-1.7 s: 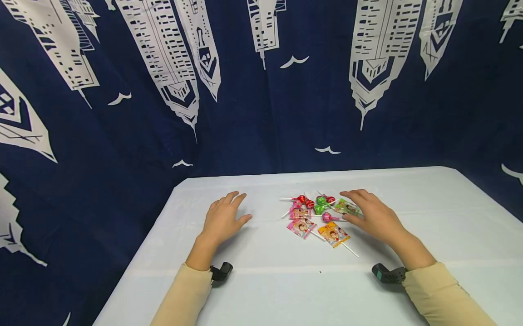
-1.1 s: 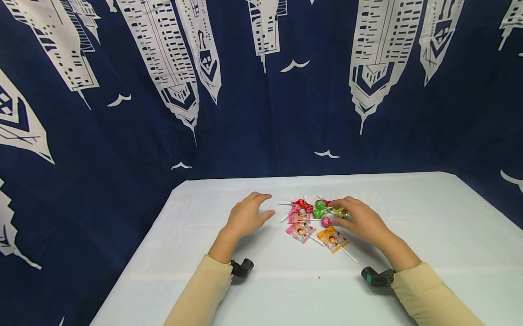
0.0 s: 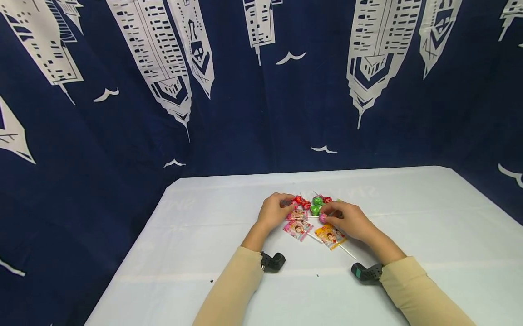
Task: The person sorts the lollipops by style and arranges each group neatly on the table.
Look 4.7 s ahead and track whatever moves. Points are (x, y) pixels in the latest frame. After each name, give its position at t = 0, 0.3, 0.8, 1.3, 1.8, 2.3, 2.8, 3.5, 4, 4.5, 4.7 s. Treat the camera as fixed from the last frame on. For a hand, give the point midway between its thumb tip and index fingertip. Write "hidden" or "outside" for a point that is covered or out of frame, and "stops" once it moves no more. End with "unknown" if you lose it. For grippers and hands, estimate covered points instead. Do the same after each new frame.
pink round lollipop: (294, 205) (294, 205) (293, 205) (293, 205) (292, 205) (289, 202) (279, 198) (255, 195) (238, 199) (229, 200) (227, 201)
left hand: (300, 202) (300, 202) (300, 203) (299, 204) (299, 204) (296, 201) (286, 197) (262, 193) (245, 195) (236, 197) (234, 197)

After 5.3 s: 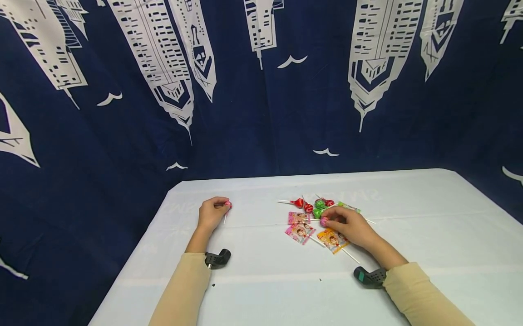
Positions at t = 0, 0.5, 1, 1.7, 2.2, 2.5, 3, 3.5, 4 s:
pink round lollipop: (324, 221) (324, 221) (325, 221) (326, 216) (322, 211) (315, 209) (305, 206) (286, 207) (271, 206)
right hand: (329, 219) (328, 219) (328, 219) (330, 213) (326, 208) (320, 207) (309, 205) (291, 204) (276, 205)

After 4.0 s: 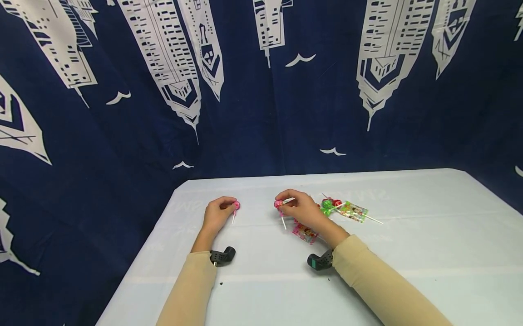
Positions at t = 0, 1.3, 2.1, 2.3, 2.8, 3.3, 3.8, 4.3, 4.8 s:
pink round lollipop: (278, 206) (253, 208) (246, 206) stops
right hand: (283, 204) (258, 206) (252, 204) (251, 204) (250, 203) (250, 203) (250, 203) (254, 201) (268, 199)

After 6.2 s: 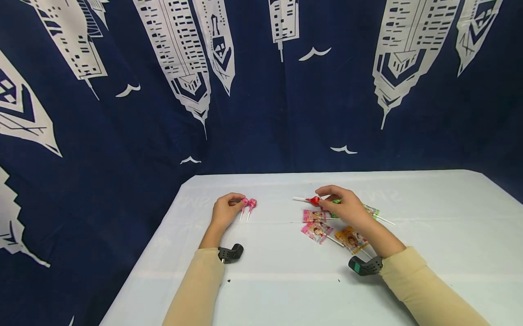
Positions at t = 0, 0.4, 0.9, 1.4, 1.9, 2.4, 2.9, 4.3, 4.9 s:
green round lollipop: (334, 215) (334, 215) (334, 215) (334, 215) (336, 212) (337, 211) (338, 211) (335, 204) (330, 199)
right hand: (323, 197) (332, 197) (337, 201) (339, 204) (340, 207) (340, 210) (341, 211) (338, 203) (333, 199)

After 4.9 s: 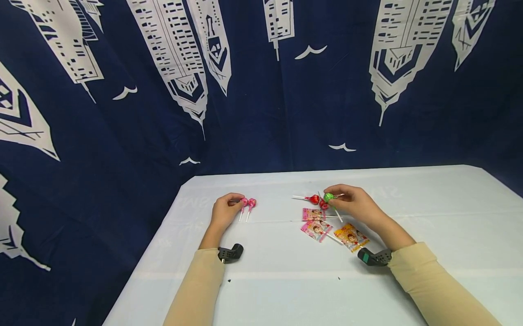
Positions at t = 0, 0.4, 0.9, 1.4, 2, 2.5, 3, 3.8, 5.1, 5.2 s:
green round lollipop: (328, 197) (325, 199) (312, 205) (301, 205) (280, 203) (271, 204) (268, 204) (262, 205) stops
right hand: (332, 198) (329, 197) (315, 203) (305, 203) (284, 201) (276, 202) (273, 202) (266, 200) (273, 198) (275, 197)

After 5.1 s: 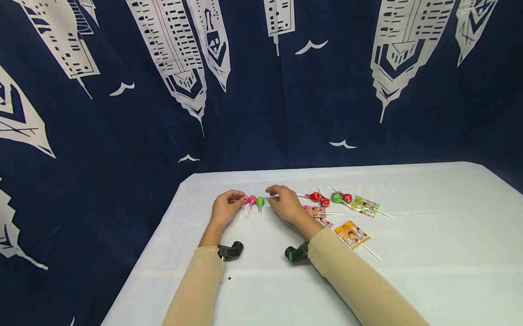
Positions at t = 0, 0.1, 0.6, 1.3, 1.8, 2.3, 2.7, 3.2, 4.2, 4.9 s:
right hand: (273, 195) (275, 195) (286, 194) (302, 185) (314, 184) (319, 188) (320, 191) (319, 195) (315, 194) (311, 190)

